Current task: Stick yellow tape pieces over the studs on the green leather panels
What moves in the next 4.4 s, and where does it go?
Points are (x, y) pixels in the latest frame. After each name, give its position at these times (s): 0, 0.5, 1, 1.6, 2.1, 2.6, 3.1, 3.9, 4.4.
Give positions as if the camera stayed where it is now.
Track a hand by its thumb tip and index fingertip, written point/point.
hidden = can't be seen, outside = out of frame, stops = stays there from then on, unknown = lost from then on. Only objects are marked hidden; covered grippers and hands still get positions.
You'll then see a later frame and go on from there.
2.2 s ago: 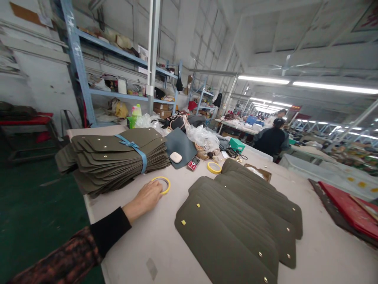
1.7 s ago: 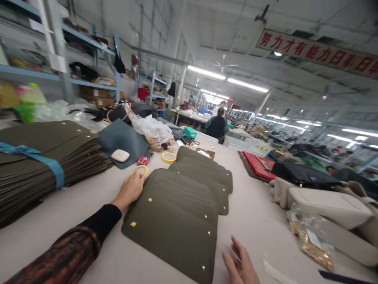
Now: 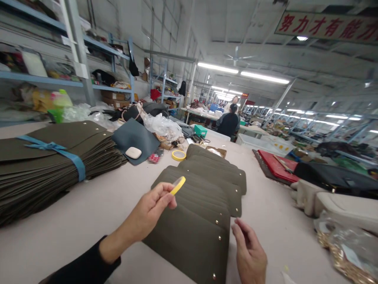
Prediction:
yellow tape roll: (177, 186) outside outside outside outside (186, 242) (181, 241) (176, 242) (171, 243)
small yellow tape piece: hidden hidden hidden hidden hidden (222, 273) (216, 277) stops
left hand: (172, 193)/(174, 194) outside outside outside outside (202, 266)/(202, 270) (196, 266)/(196, 273) (195, 264)/(195, 271) (193, 264)/(195, 271)
right hand: (237, 227)/(236, 222) outside/(210, 268) outside outside outside (222, 270)/(223, 278) (216, 272)/(216, 283) (215, 272)/(216, 283) (218, 283)/outside

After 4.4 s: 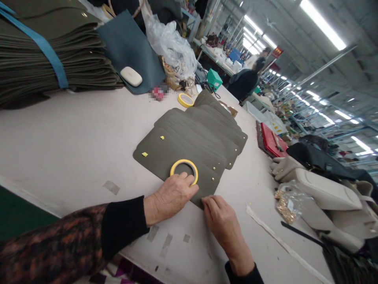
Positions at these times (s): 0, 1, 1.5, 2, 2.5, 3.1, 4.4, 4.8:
yellow tape roll: (184, 174) (193, 190) (194, 185) (190, 178) (189, 178) (190, 176) (195, 180) (180, 184)
green leather panel: (172, 169) (172, 169) (172, 169) (172, 169) (172, 169) (170, 171) (160, 186) (160, 186)
small yellow tape piece: (203, 200) (198, 221) (193, 239) stops
small yellow tape piece: hidden hidden (212, 201) (213, 185) (212, 184) hidden hidden (204, 212)
left hand: (190, 190)/(191, 194) (199, 205)/(211, 194) (204, 201)/(203, 207) (196, 196)/(195, 199) (195, 196)/(194, 200) (196, 193)/(196, 197) (202, 199)/(200, 204) (186, 206)/(185, 208)
right hand: (208, 204)/(203, 206) (210, 212)/(204, 208) (211, 203)/(208, 206) (215, 186)/(211, 190) (218, 185)/(219, 182) (213, 185)/(207, 187) (214, 193)/(212, 199) (207, 189)/(205, 194)

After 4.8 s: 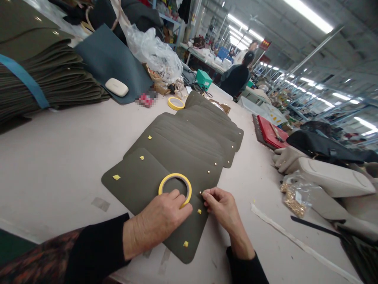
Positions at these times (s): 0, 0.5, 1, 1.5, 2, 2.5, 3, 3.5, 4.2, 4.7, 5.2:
yellow tape roll: (175, 191) (174, 190) (175, 191) (174, 183) (183, 190) (189, 181) (184, 180) (183, 181) (181, 177) (188, 185) (187, 182)
green leather panel: (152, 197) (152, 197) (152, 197) (148, 209) (145, 215) stops
green leather panel: (168, 167) (168, 167) (166, 168) (162, 175) (163, 183) stops
green leather panel: hidden hidden hidden (174, 165) (174, 165) (174, 165) (174, 165) (174, 165) (166, 169) (168, 174) (168, 174)
left hand: (183, 213)/(182, 216) (182, 212)/(182, 215) (181, 211)/(182, 215) (185, 197)/(195, 190) (192, 205)/(203, 196) (199, 200)/(197, 207) (192, 198)/(191, 202) (191, 199)/(191, 203) (190, 194)/(192, 196) (197, 200)/(208, 186) (199, 193)/(200, 199)
right hand: (204, 192)/(203, 197) (202, 191)/(202, 187) (203, 194)/(198, 196) (203, 200)/(198, 205) (203, 208)/(196, 208) (208, 197)/(207, 201) (207, 185)/(205, 189) (213, 185)/(213, 183) (204, 195)/(200, 196) (207, 203)/(201, 202) (210, 197)/(206, 199)

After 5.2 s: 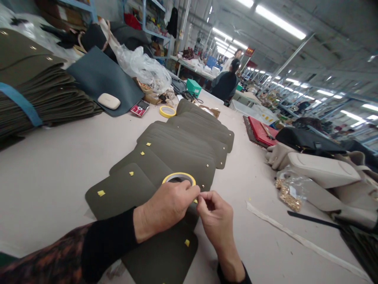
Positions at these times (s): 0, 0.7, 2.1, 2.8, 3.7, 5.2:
yellow tape roll: (179, 185) (179, 183) (177, 181) (180, 181) (182, 179) (179, 173)
green leather panel: (171, 166) (171, 166) (171, 166) (171, 166) (171, 166) (164, 173)
left hand: (190, 195)/(192, 201) (189, 200)/(188, 204) (191, 192)/(200, 181) (190, 191)/(192, 197) (191, 194)/(191, 198) (187, 186)/(189, 188)
right hand: (201, 198)/(197, 200) (204, 185)/(202, 189) (207, 195)/(201, 192) (203, 195)/(198, 196) (213, 180)/(212, 182) (204, 188)/(200, 192)

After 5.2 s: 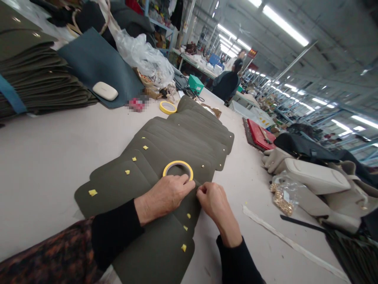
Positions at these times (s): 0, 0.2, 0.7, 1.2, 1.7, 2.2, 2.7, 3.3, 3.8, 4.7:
yellow tape roll: (178, 174) (179, 174) (182, 180) (180, 178) (177, 180) (176, 180) (177, 179) (178, 175) (177, 176) (179, 173)
left hand: (186, 188)/(188, 190) (187, 188)/(191, 189) (191, 196)/(201, 182) (189, 193)/(189, 198) (183, 199)/(184, 201) (182, 196)/(184, 199) (183, 196)/(185, 197) (190, 188)/(201, 174) (188, 188)/(190, 191) (186, 189)/(186, 193)
right hand: (203, 190)/(198, 194) (203, 195)/(197, 195) (200, 196)/(193, 197) (202, 189)/(200, 192) (200, 186)/(199, 189) (201, 184)/(203, 179) (199, 185)/(196, 189) (203, 192)/(199, 185) (201, 192)/(194, 193) (203, 178)/(200, 180)

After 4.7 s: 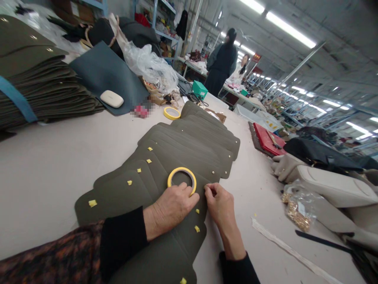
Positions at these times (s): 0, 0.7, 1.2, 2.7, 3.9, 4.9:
yellow tape roll: (182, 182) (181, 183) (177, 181) (184, 188) (184, 173) (186, 185)
green leather panel: (172, 170) (173, 171) (166, 180) (166, 181) (166, 185) (166, 188)
left hand: (190, 200)/(190, 204) (187, 199)/(189, 204) (189, 197)/(190, 199) (192, 207)/(193, 211) (193, 188)/(197, 189) (199, 199)/(199, 205)
right hand: (208, 188)/(205, 190) (209, 188)/(205, 191) (204, 207)/(200, 209) (210, 195)/(208, 199) (208, 208)/(202, 213) (208, 201)/(204, 202)

